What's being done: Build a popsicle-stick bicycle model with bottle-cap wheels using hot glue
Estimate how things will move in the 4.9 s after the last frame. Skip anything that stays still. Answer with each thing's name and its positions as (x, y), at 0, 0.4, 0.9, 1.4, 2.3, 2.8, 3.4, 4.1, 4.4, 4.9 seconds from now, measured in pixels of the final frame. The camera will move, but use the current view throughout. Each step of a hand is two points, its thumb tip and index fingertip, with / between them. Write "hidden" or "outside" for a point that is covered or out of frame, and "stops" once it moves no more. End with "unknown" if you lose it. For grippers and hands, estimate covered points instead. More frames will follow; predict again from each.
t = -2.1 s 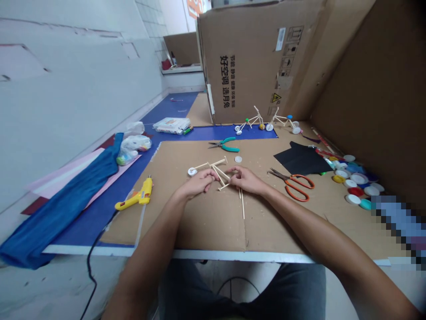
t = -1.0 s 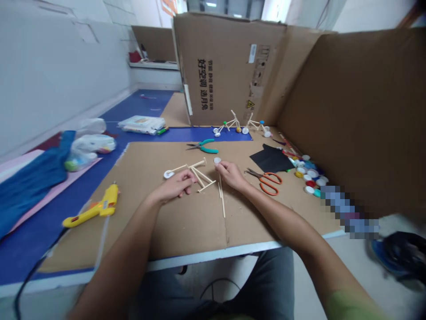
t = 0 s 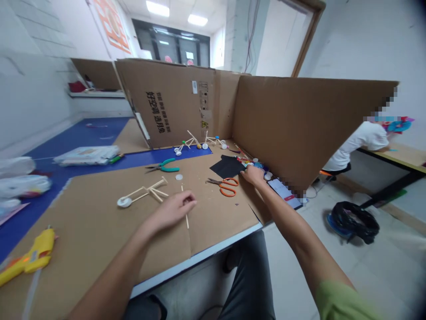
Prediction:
small clear bag of green clay: (243, 166) (242, 169) (215, 166) (178, 177) (199, 186) (199, 194) (199, 193) stops
left hand: (196, 202)/(194, 205) (209, 206)/(211, 208) (211, 181)/(210, 180) (183, 179)/(181, 176) (200, 190)/(199, 195) (199, 193)/(199, 198) (200, 197)/(199, 199) (198, 198)/(197, 200) (198, 198)/(198, 199) (199, 193)/(197, 200)
right hand: (242, 172)/(246, 171) (243, 170)/(243, 167) (220, 175)/(217, 171) (183, 171)/(182, 168) (199, 194)/(205, 196) (197, 199)/(203, 200) (199, 201)/(203, 201) (200, 197)/(202, 195) (198, 198)/(200, 198) (197, 195)/(200, 199)

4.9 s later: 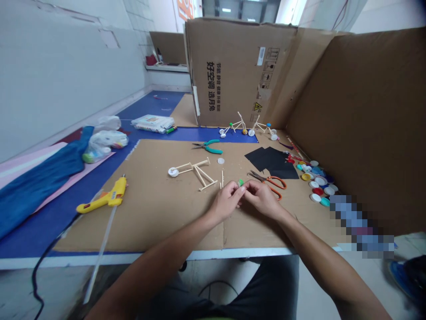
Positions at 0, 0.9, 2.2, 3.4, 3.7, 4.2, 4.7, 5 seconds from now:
small clear bag of green clay: (241, 184) (243, 190) (241, 194) stops
left hand: (243, 188)/(239, 195) (238, 191)/(235, 198) (241, 200)/(243, 184) (239, 197)/(240, 186) stops
right hand: (241, 190)/(242, 194) (249, 189)/(251, 190) (243, 198)/(240, 195) (250, 189)/(245, 188) (246, 197)/(240, 193) (251, 190)/(243, 189) stops

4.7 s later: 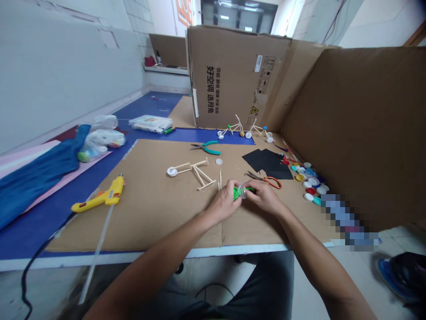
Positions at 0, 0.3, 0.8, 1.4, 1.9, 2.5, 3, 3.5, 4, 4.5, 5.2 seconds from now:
small clear bag of green clay: (238, 192) (237, 191) (239, 192) hidden hidden hidden (249, 154) stops
small lump of green clay: (252, 189) (250, 188) (262, 180) (287, 175) (258, 164) (237, 156) hidden hidden hidden (224, 167) (225, 178)
right hand: (244, 191)/(240, 192) (246, 191)/(240, 191) (264, 177)/(260, 178) (278, 176)/(272, 175) (264, 170)/(259, 168) (231, 159)/(232, 157) (233, 152)/(223, 140) (254, 168)/(226, 157) (237, 171)/(211, 162) (220, 172)/(220, 166) (223, 180)/(218, 174)

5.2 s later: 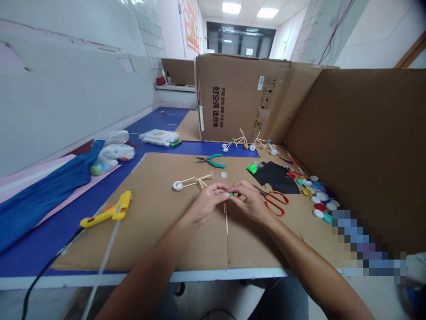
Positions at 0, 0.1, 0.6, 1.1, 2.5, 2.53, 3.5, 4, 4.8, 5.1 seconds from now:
left hand: (230, 194)/(228, 188) (231, 195)/(227, 187) (231, 196)/(224, 184) stops

